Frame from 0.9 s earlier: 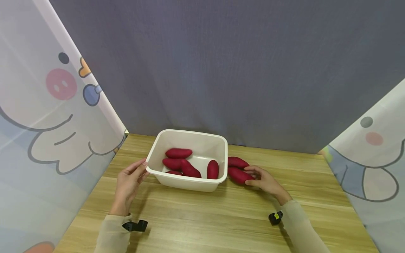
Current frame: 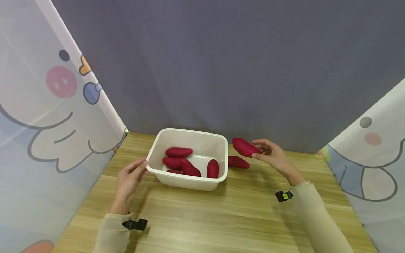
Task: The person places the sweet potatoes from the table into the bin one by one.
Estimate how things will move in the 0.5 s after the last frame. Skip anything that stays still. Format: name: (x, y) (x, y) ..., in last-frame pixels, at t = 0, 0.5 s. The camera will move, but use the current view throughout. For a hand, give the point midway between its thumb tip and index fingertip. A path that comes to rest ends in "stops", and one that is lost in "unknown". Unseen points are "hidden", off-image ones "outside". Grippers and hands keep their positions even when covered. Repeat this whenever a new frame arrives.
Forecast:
red sweet potato: (246, 148) (219, 131)
right hand: (254, 150) (226, 131)

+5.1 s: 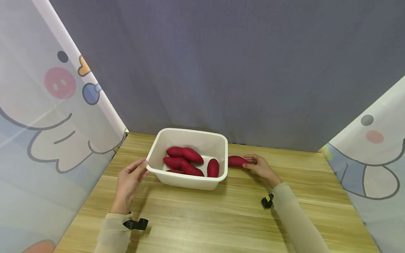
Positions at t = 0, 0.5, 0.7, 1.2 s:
red sweet potato: (239, 162) (240, 160) (242, 155) (244, 141)
right hand: (244, 163) (249, 162) (252, 157) (254, 141)

